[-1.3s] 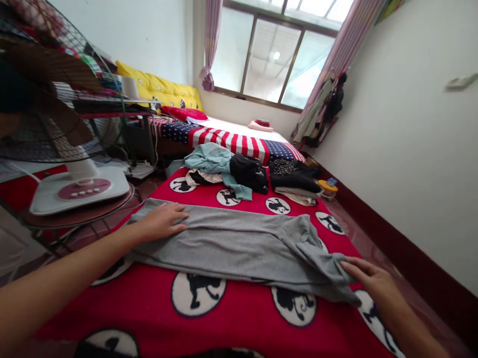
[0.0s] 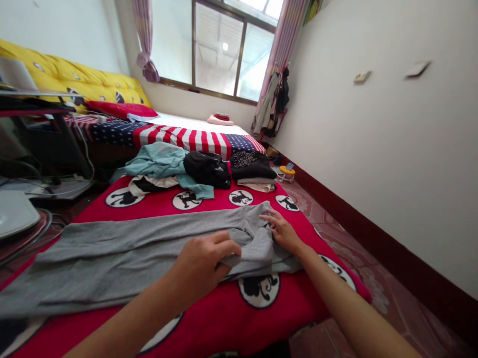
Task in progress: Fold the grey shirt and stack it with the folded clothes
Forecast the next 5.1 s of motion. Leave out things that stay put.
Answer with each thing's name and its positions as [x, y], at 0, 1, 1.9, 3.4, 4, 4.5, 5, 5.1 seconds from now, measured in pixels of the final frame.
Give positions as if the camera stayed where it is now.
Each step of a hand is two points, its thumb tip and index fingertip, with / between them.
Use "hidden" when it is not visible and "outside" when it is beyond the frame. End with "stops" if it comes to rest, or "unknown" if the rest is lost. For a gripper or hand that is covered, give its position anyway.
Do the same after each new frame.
grey printed shirt: [168, 255] [163, 250] [195, 250] [185, 250] [184, 251] [193, 249] [185, 252] [187, 252]
left hand: [230, 257]/[240, 260] [210, 253]/[211, 252] [187, 268]/[187, 262] [132, 213]/[130, 211] [139, 223]/[141, 221] [181, 242]/[185, 229] [179, 225]/[186, 227] [178, 221]/[184, 224]
right hand: [273, 230]/[260, 218] [270, 222]/[265, 220] [270, 220]/[267, 218] [256, 204]/[258, 205] [271, 206]/[270, 205] [260, 216]/[253, 211] [249, 224]/[244, 224] [251, 223]/[247, 223]

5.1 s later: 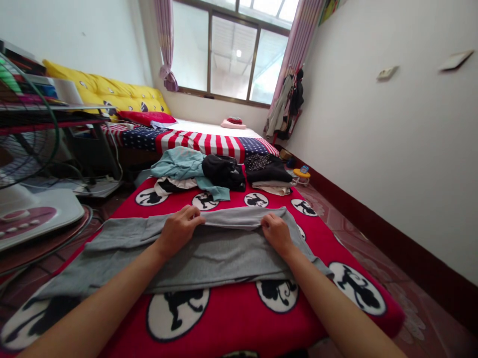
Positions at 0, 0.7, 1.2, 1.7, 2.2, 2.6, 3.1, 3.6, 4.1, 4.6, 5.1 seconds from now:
grey printed shirt: [207, 251] [209, 251] [207, 252] [207, 252] [207, 251] [205, 253] [196, 248] [200, 246] [207, 250] stops
left hand: [199, 221]/[204, 224] [196, 222]/[203, 223] [196, 224]/[203, 223] [194, 224]/[202, 224] [194, 224]/[202, 223] [195, 227]/[203, 228] [260, 259]/[262, 236] [249, 257]/[259, 246] [156, 225]/[152, 218] [153, 216]/[155, 214] [202, 222]/[208, 218]
right hand: [267, 225]/[263, 226] [250, 224]/[252, 217] [247, 219]/[250, 214] [259, 226]/[254, 224] [260, 225]/[258, 225] [267, 225]/[268, 230] [271, 223]/[268, 218] [258, 225]/[255, 221] [237, 237]/[234, 236] [238, 233]/[237, 235] [229, 244]/[226, 241]

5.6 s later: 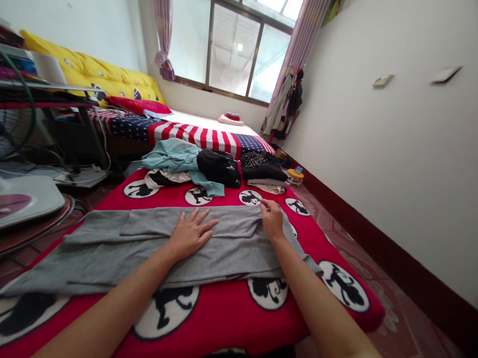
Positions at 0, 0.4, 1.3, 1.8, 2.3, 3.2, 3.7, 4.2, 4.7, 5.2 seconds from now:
grey printed shirt: [202, 252] [199, 254] [182, 247] stops
left hand: [212, 232]/[219, 221] [212, 235]/[219, 223] [251, 245]/[251, 243] [256, 241]/[254, 239] [256, 244]/[257, 243] [256, 242]/[258, 237] [258, 236]/[255, 234] [255, 234]/[251, 228] [253, 231]/[254, 232] [256, 238]/[254, 242]
right hand: [261, 205]/[257, 201] [272, 210]/[272, 205] [264, 212]/[263, 212] [263, 212]/[262, 212] [263, 216]/[261, 213] [265, 220]/[263, 218] [261, 224]/[263, 222] [261, 224]/[262, 222] [263, 222]/[263, 221] [261, 219]/[261, 216]

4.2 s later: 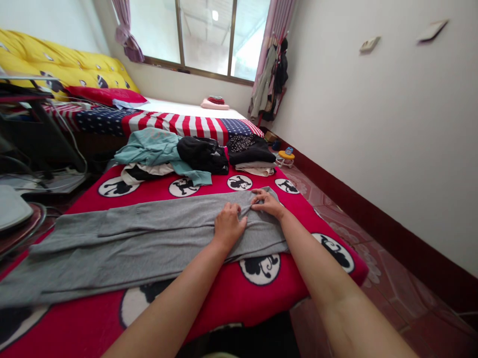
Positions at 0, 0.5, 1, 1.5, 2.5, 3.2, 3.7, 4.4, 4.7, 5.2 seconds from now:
grey printed shirt: [168, 240] [168, 239] [168, 239] [216, 231] [210, 228] [210, 228] [229, 227] [247, 226] stops
left hand: [245, 217]/[241, 212] [242, 215]/[244, 216] [245, 221]/[245, 225] [213, 222]/[207, 207] [87, 233]/[59, 239] [137, 205]/[148, 209] [166, 211]/[169, 212] [213, 226]/[210, 205] [213, 222]/[210, 205] [215, 219]/[210, 201]
right hand: [251, 207]/[252, 205] [253, 205]/[253, 203] [251, 202]/[251, 200] [231, 215]/[229, 204] [231, 213]/[230, 204] [110, 235]/[148, 195] unknown

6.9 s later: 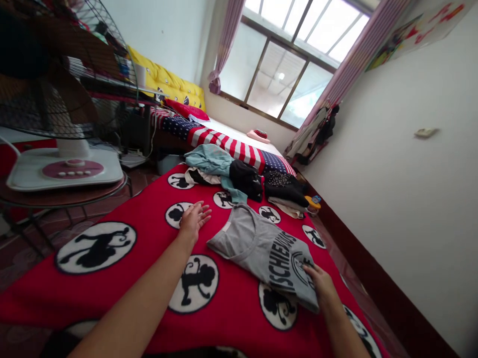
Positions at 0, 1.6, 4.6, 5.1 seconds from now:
grey printed shirt: [265, 254] [287, 181] [291, 187] [291, 187]
black garment: [246, 180] [246, 180] [245, 229] [247, 249]
left hand: [201, 204]/[204, 203] [225, 231]/[230, 223] [220, 219]/[215, 204] [232, 266]/[232, 261]
right hand: [300, 264]/[302, 262] [284, 184]/[284, 185] unknown

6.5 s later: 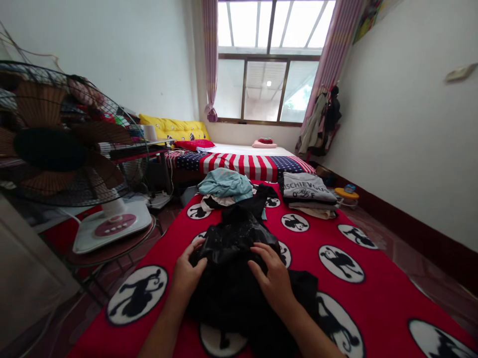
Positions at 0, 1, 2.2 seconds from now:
black garment: [238, 268] [325, 260] [240, 263]
left hand: [207, 258]/[206, 241] [265, 282]/[260, 252] unknown
right hand: [252, 263]/[250, 250] [396, 267]/[389, 263] [298, 273]/[304, 252]

